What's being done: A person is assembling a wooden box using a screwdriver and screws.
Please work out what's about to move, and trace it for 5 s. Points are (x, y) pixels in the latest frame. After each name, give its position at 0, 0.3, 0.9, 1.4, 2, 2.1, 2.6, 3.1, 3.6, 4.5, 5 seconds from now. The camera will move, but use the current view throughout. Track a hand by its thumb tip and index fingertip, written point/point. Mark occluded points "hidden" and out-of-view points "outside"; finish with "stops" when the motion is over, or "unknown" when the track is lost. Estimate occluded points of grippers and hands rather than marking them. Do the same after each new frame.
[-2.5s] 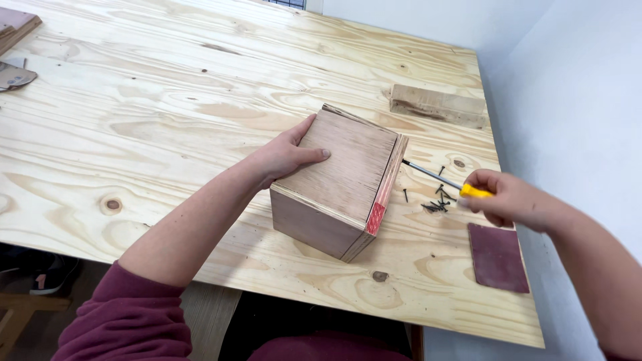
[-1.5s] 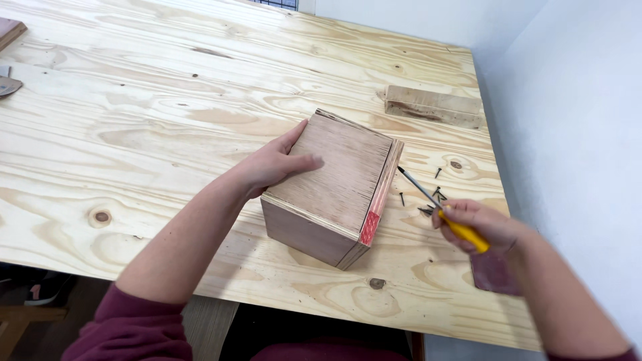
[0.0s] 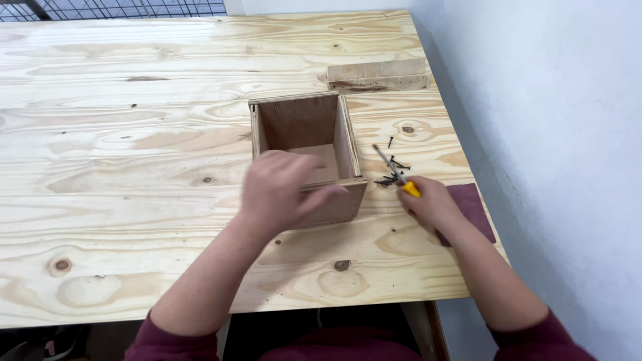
open plywood box: (306, 160) (305, 159) (305, 159) (305, 159) (313, 157) (318, 156) (322, 147) stops
yellow-handled screwdriver: (396, 174) (378, 177) (382, 176) (390, 164) (409, 158) (417, 157) (406, 208) (397, 211) (386, 207) (382, 213) (404, 221)
black screw: hidden hidden hidden hidden (394, 165) (399, 162) (362, 217) (352, 213) (346, 205) (348, 210) (352, 209)
left hand: (341, 189)/(321, 166) (253, 183)/(251, 175) (214, 185)/(234, 184) (272, 225)/(247, 165) (301, 221)/(271, 187) (315, 218)/(283, 188) (357, 205)/(317, 189) (347, 218)/(323, 191) stops
right hand: (398, 201)/(397, 188) (374, 190)/(378, 182) (379, 187)/(383, 180) (387, 177)/(393, 174) (401, 165)/(403, 165) (406, 160)/(407, 161) (374, 218)/(382, 212) (367, 214)/(374, 211) (358, 209)/(366, 207) (355, 221)/(361, 215) (390, 221)/(398, 208)

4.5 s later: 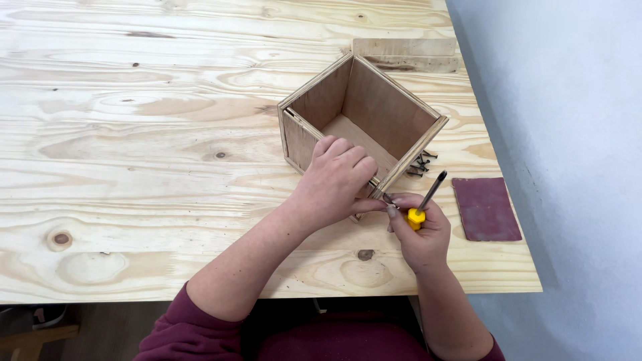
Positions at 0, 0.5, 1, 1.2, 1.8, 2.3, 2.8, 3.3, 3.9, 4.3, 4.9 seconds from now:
yellow-handled screwdriver: (423, 205) (447, 215) (428, 307) (417, 330) (402, 332) (528, 289) (450, 263) (447, 262) (466, 259) (466, 256) (466, 242)
right hand: (390, 211)/(398, 205) (430, 214)/(438, 201) (458, 260)/(458, 253) (438, 309)/(425, 319) (392, 331)/(404, 343) (518, 324)/(531, 301) (461, 292)/(469, 271) (460, 291)/(468, 273) (492, 297)/(501, 273) (525, 295)/(512, 273) (490, 268)/(510, 249)

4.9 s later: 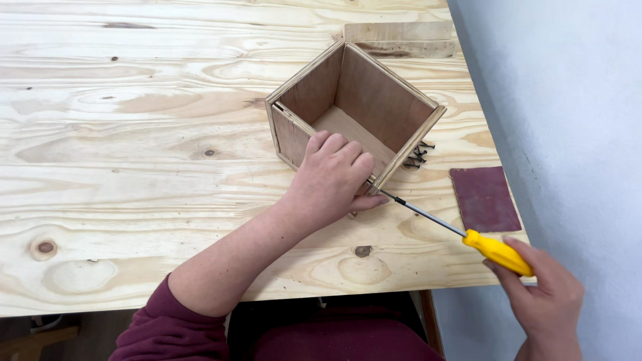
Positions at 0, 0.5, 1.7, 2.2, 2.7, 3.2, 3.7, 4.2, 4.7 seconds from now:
open plywood box: (352, 119) (305, 111) stops
yellow-handled screwdriver: (463, 236) (453, 182) (451, 151) (458, 150) (458, 153) (452, 160) stops
black screw: (388, 195) (371, 159) (379, 143) stops
left hand: (388, 201)/(355, 174) (368, 169)/(339, 151) (376, 155)/(347, 141) (376, 155)/(347, 141) (376, 155)/(347, 140) (374, 150)/(347, 141) (371, 151)/(346, 140) (372, 154)/(346, 141) (376, 156)/(348, 139)
right hand: (488, 261)/(508, 241) (507, 198)/(507, 185) (475, 180)/(486, 138) (484, 167)/(499, 143) (487, 171)/(485, 148) (461, 175)/(460, 170) (451, 180)/(470, 161) (454, 158)/(469, 153) (449, 167)/(467, 157)

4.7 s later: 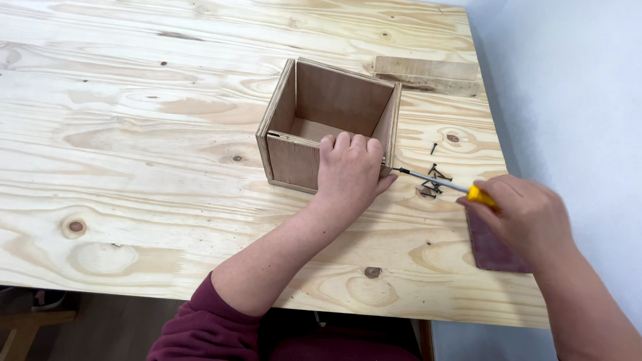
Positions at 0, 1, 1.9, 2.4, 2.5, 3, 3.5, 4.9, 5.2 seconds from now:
left hand: (392, 180)/(369, 160) (390, 178)/(369, 163) (389, 176)/(368, 161) (388, 175)/(368, 162) (388, 173)/(369, 163) (388, 173)/(369, 163) (389, 174)/(368, 163) (385, 172)/(367, 164) (382, 171)/(366, 164)
right hand: (462, 198)/(480, 190) (468, 185)/(485, 180) (464, 189)/(488, 190) (463, 196)/(474, 194) (469, 187)/(475, 175) (478, 181)/(482, 172) (461, 200)/(479, 192) (451, 198)/(469, 186) (446, 199)/(482, 194)

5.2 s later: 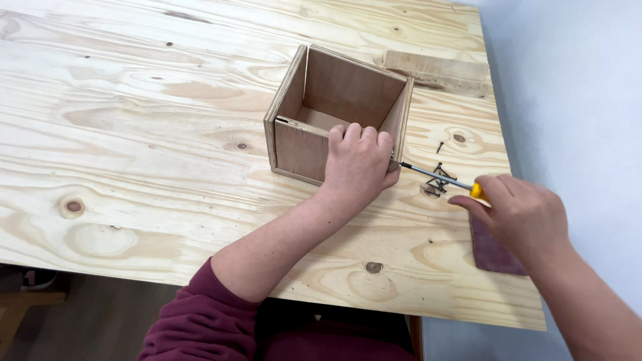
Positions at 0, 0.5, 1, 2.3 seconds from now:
right hand: (452, 197)/(489, 194) (464, 199)/(479, 184) (460, 189)/(489, 176) (476, 207)/(479, 190)

